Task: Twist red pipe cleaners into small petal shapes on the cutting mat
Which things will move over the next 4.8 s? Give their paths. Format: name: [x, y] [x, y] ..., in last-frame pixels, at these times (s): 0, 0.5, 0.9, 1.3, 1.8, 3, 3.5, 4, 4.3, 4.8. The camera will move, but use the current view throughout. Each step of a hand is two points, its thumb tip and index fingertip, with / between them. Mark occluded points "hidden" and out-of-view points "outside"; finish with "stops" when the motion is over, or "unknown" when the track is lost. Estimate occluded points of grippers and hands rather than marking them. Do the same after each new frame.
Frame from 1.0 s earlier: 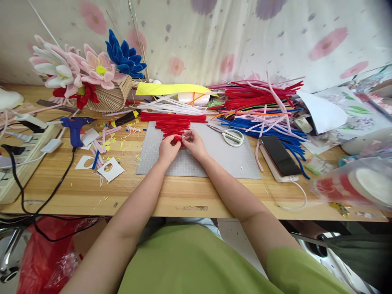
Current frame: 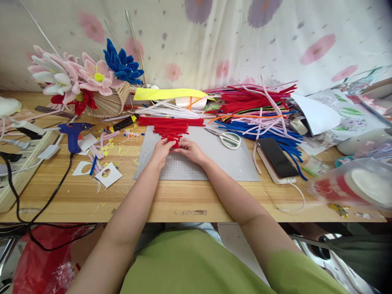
left hand: [176, 141]/[177, 139] [178, 139]/[174, 142] [178, 143]/[173, 144] [175, 138]/[169, 137] [174, 135]/[173, 141] [176, 135]/[174, 142] [176, 141]/[172, 147] [175, 135]/[173, 145] [177, 137]/[174, 141] [184, 144]/[181, 145]
right hand: [173, 150]/[175, 150] [175, 150]/[173, 153] [176, 154]/[175, 158] [173, 151]/[176, 156] [174, 151]/[174, 155] [177, 149]/[176, 154] [183, 144]/[184, 149] [181, 143]/[178, 145] [180, 146]/[178, 147] [178, 151]/[178, 151]

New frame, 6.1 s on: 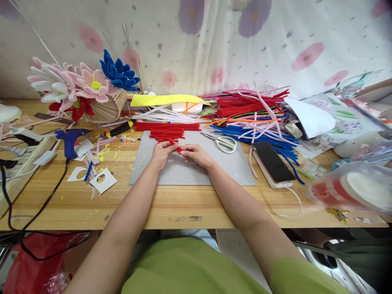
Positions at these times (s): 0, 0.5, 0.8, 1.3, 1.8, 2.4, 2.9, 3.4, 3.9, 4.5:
red pipe cleaner petal: [178, 149] [175, 152] [176, 151] [175, 154] [174, 154] [173, 155] [187, 141] [192, 140] stops
left hand: [178, 145]/[176, 144] [178, 147]/[175, 144] [179, 146]/[177, 143] [179, 149]/[175, 148] [180, 148]/[176, 147] [178, 148]/[176, 144] [175, 141]/[172, 140] [165, 143]/[165, 142] [166, 146]/[165, 146] [155, 134]/[155, 130]
right hand: [179, 153]/[178, 152] [178, 156]/[176, 154] [178, 155]/[177, 154] [178, 156]/[177, 156] [177, 157]/[176, 155] [177, 158]/[177, 156] [191, 146]/[189, 145] [202, 145]/[196, 141] [205, 143]/[203, 133] [195, 138]/[191, 137]

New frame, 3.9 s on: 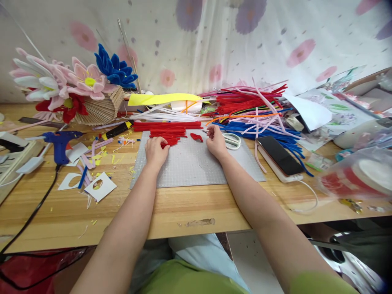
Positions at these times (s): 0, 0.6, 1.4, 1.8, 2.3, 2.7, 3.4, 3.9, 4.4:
long red pipe cleaner: hidden hidden [160, 108] [180, 143] [183, 142] [180, 147] [180, 146] [184, 148] [186, 153]
left hand: [168, 145]/[167, 145] [156, 133]/[156, 129] [149, 118]/[151, 114] [170, 149]/[173, 149] [181, 152]/[183, 154] [181, 154]/[185, 154] [181, 153]/[182, 153] [185, 155]/[186, 155] [190, 156]/[189, 156]
right hand: [209, 141]/[206, 131] [199, 136]/[194, 135] [198, 135]/[197, 138] [185, 146]/[183, 138] [182, 138]/[187, 144] [179, 140]/[184, 144] [184, 139]/[182, 141] [184, 139]/[184, 143] [184, 141]/[184, 145]

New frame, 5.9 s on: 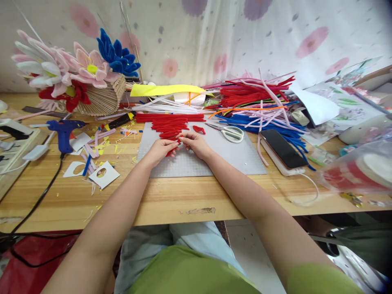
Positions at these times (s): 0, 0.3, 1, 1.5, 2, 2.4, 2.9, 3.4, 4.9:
long red pipe cleaner: [176, 143] [177, 137] [181, 138] [177, 138] [180, 135] [177, 135] [184, 135] stops
left hand: [182, 143]/[180, 146] [179, 142]/[175, 136] [179, 144]/[177, 145] [167, 136]/[169, 136] [164, 137]/[166, 137] [169, 136]/[172, 136] [174, 142]/[176, 142] [175, 145]/[175, 149] [177, 143]/[176, 143]
right hand: [179, 138]/[178, 138] [182, 133]/[183, 136] [184, 132]/[184, 134] [179, 140]/[180, 140] [185, 138]/[181, 135] [181, 138]/[180, 128] [181, 139]/[183, 136] [184, 140]/[186, 137] [182, 137]/[181, 136]

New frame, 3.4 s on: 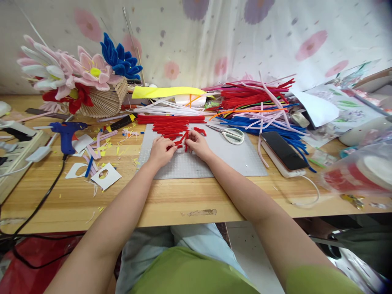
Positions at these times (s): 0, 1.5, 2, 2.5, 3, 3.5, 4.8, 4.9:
long red pipe cleaner: [186, 137] [186, 139] [190, 136] [189, 144] [191, 146] [190, 146] [195, 135] [194, 135]
short red pipe cleaner: [179, 147] [179, 147] [179, 147] [182, 142] [184, 139] [187, 138] stops
left hand: [176, 147]/[176, 150] [178, 145]/[178, 145] [170, 140]/[172, 138] [175, 146]/[179, 142] [174, 145]/[180, 140] [182, 145]/[184, 141] [187, 146]/[185, 154] [184, 145]/[184, 151]
right hand: [185, 142]/[187, 139] [183, 139]/[182, 138] [191, 138]/[186, 133] [187, 141]/[183, 142] [184, 146]/[175, 138] [186, 138]/[176, 135] [195, 127]/[195, 131] [193, 125]/[192, 131]

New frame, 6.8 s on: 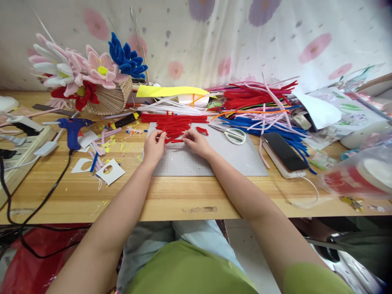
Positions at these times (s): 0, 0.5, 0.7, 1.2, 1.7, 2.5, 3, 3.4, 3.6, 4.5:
long red pipe cleaner: [167, 127] [176, 134] [175, 131] [185, 135] [178, 138] [186, 137] [184, 139] [179, 133] [178, 133] [174, 135]
short red pipe cleaner: [170, 143] [173, 150] [171, 146] [181, 138] [178, 149] [181, 146] hidden hidden hidden [172, 150]
short red pipe cleaner: [175, 141] [183, 133] [188, 136] [188, 139] [181, 137] [195, 145] [192, 150] [184, 141] [184, 147] [175, 141]
left hand: [166, 133]/[166, 135] [177, 139]/[177, 141] [174, 138]/[175, 141] [179, 143]/[179, 145] [180, 143]/[179, 146] [181, 140]/[182, 142] [184, 145]/[185, 143] [178, 139]/[176, 134] [176, 137]/[174, 133] [175, 134]/[174, 136]
right hand: [182, 139]/[184, 140] [184, 134]/[187, 132] [191, 130]/[195, 128] [190, 129]/[194, 127] [178, 140]/[179, 136] [190, 125]/[191, 130] [179, 132]/[183, 134] [177, 139]/[183, 138] [176, 141]/[181, 139] [176, 141]/[178, 139]

